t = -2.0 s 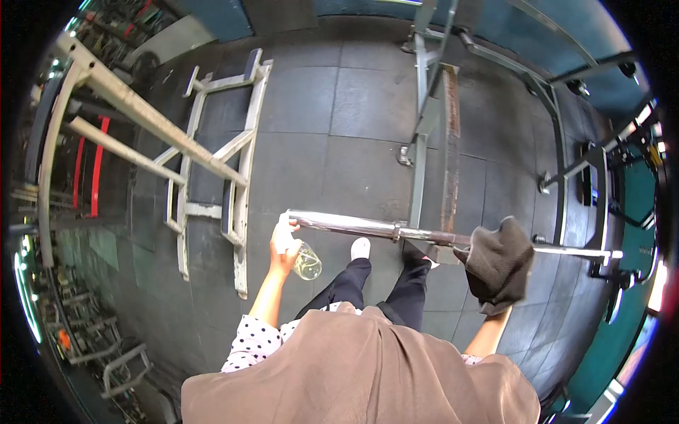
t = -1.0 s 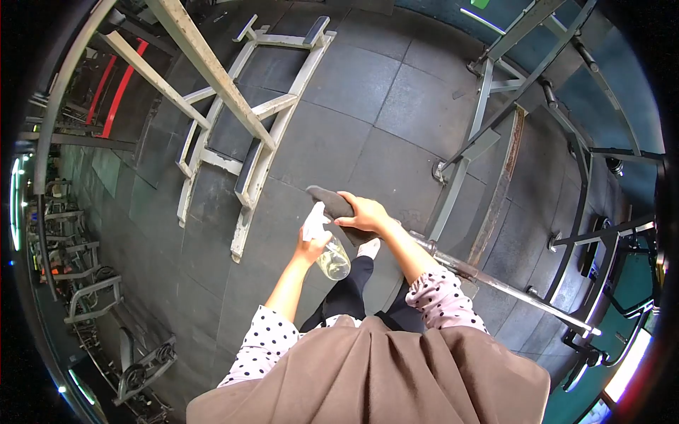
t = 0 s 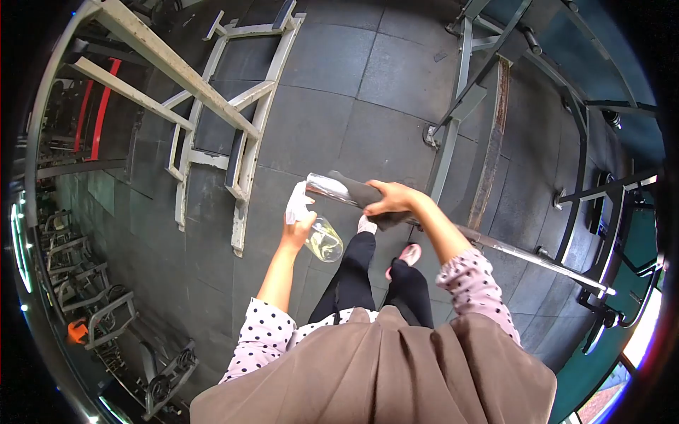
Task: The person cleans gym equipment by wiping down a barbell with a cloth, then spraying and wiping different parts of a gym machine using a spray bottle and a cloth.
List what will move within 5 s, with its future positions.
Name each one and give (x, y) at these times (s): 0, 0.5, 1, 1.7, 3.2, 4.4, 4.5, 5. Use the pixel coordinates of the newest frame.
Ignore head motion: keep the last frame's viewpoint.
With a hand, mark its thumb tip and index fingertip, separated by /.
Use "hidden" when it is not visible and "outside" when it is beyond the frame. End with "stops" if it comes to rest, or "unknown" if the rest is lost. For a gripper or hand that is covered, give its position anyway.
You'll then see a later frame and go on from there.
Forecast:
clear spray bottle with white trigger: (317, 231) (320, 229) (326, 229) (329, 227) (312, 322) (371, 331) (393, 331) (483, 326)
dark grey-brown cloth: (371, 200) (333, 185) (406, 184) (444, 231) (438, 231) (504, 240) (498, 241) (538, 254)
left hand: (313, 214)/(311, 199) (313, 214)/(310, 197) (315, 212)/(309, 193) (315, 208)/(308, 193) (302, 316)/(301, 304) (369, 327)/(369, 298) (392, 327)/(395, 299) (483, 322)/(487, 301)
right hand: (368, 215)/(368, 186) (330, 207)/(328, 171) (426, 182)/(420, 183) (430, 234)/(434, 207) (437, 203)/(451, 205) (487, 243)/(494, 241) (478, 239)/(487, 235) (535, 255)/(539, 250)

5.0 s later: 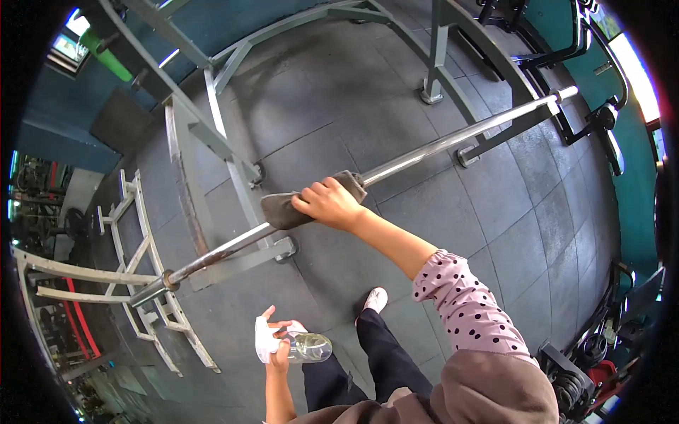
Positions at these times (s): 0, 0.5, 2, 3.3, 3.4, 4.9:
clear spray bottle with white trigger: (297, 346) (336, 313) (624, 111) (628, 88) (629, 90) (624, 78)
dark grey-brown cloth: (310, 201) (401, 153) hidden hidden hidden hidden
left hand: (286, 342)/(275, 314) (322, 308)/(314, 287) (623, 100)/(620, 93) (627, 87)/(628, 84) (629, 88)/(630, 86) (621, 72)/(619, 62)
right hand: (309, 207)/(298, 200) (409, 162)/(397, 149) unknown

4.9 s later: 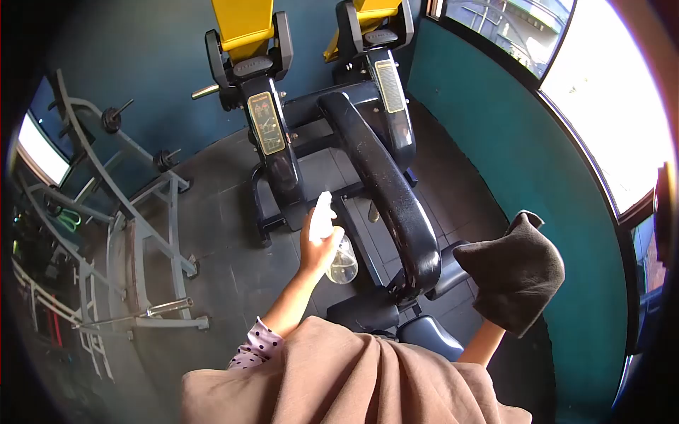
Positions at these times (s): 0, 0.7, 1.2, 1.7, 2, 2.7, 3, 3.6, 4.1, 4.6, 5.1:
clear spray bottle with white trigger: (336, 249) (300, 260) (287, 259) (335, 263) (359, 269) (341, 259) (325, 252) (287, 258) (324, 263) (350, 285) (343, 291)
dark grey-brown cloth: (516, 272) (357, 145) (330, 108) (391, 195) (422, 272) (409, 222) (362, 150) (333, 99) (387, 179) (424, 261) (421, 256)
left hand: (334, 232)/(324, 199) (302, 251)/(294, 237) (290, 255)/(284, 242) (338, 259)/(336, 238) (361, 267)/(364, 241) (343, 256)/(340, 231) (329, 248)/(323, 231) (288, 253)/(278, 241) (328, 258)/(321, 237) (351, 277)/(347, 256) (347, 284)/(342, 259)
right hand: (497, 256)/(530, 241) (349, 163)/(345, 133) (326, 129)/(324, 101) (389, 235)/(387, 195) (401, 303)/(413, 285) (392, 252)/(398, 211) (352, 163)/(354, 132) (319, 119)/(324, 91) (376, 211)/(377, 168) (399, 297)/(408, 278) (404, 290)/(413, 265)

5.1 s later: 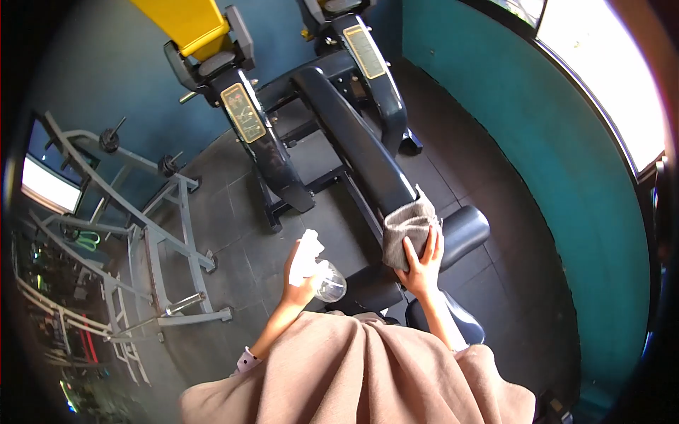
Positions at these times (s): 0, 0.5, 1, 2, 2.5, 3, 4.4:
clear spray bottle with white trigger: (320, 273) (289, 224) (253, 153) (230, 153) (233, 154) (229, 166) (221, 178)
dark grey-brown cloth: (411, 229) (366, 161) (353, 147) (344, 131) (334, 80) (338, 56) (282, 86)
left hand: (324, 266)/(315, 240) (300, 210)/(286, 178) (265, 132)/(262, 105) (237, 142)/(233, 119) (236, 143)/(229, 123) (230, 157)/(224, 146) (224, 169)/(219, 158)
right hand: (397, 267)/(401, 240) (349, 176)/(354, 138) (336, 152)/(349, 117) (324, 139)/(332, 106) (326, 62)/(341, 62) (308, 51)/(339, 41) (266, 103)/(268, 86)

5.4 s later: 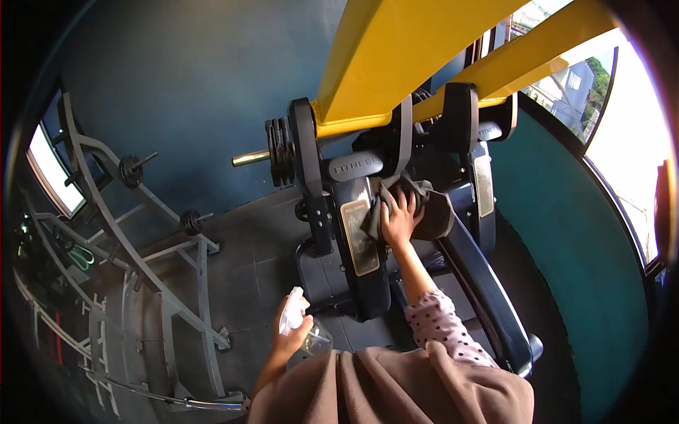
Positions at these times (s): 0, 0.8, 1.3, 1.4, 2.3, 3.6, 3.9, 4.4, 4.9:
clear spray bottle with white trigger: (309, 329) (301, 328) (290, 338) (292, 338) (295, 339) (320, 309) (334, 278) (314, 290) (303, 305)
dark grey-brown cloth: (410, 209) (375, 266) (360, 214) (361, 236) (363, 227) (375, 282) (408, 282) (393, 174) (372, 163)
left hand: (311, 319)/(303, 301) (304, 318)/(295, 302) (290, 330)/(281, 310) (292, 330)/(284, 310) (295, 332)/(292, 311) (329, 290)/(324, 257) (343, 249)/(336, 213) (319, 267)/(312, 231) (303, 288)/(295, 257)
right hand: (382, 207)/(390, 192) (352, 294)/(355, 278) (332, 236)/(334, 212) (337, 262)/(335, 241) (335, 251)/(339, 227) (374, 300)/(370, 290) (410, 272)/(420, 256) (358, 196)/(361, 166) (335, 168)/(342, 149)

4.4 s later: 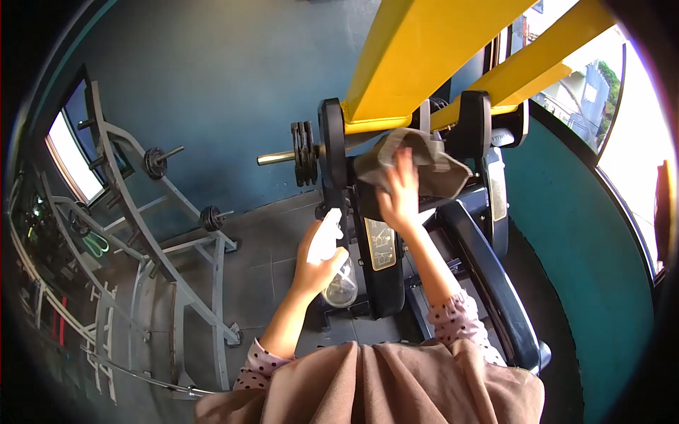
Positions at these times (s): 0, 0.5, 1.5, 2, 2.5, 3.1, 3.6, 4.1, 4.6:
clear spray bottle with white trigger: (335, 271) (323, 288) (323, 292) (323, 299) (318, 293) (325, 305) (334, 291) (320, 251) (281, 283)
dark grey-brown cloth: (412, 170) (393, 161) (390, 161) (395, 159) (388, 166) (395, 164) (388, 184) (444, 222) (336, 124)
left hand: (341, 250)/(337, 216) (324, 272)/(318, 242) (326, 276)/(321, 252) (327, 284)/(323, 263) (321, 278)/(315, 254) (329, 291)/(325, 268) (337, 274)/(333, 238) (323, 224)/(312, 185) (282, 267)/(271, 231)
right hand: (380, 190)/(383, 162) (359, 164)/(366, 148) (354, 166)/(360, 147) (359, 147)/(372, 149) (363, 159)/(368, 145) (365, 162)/(367, 146) (393, 200)/(390, 182) (433, 207)/(449, 192) (300, 145)/(292, 107)

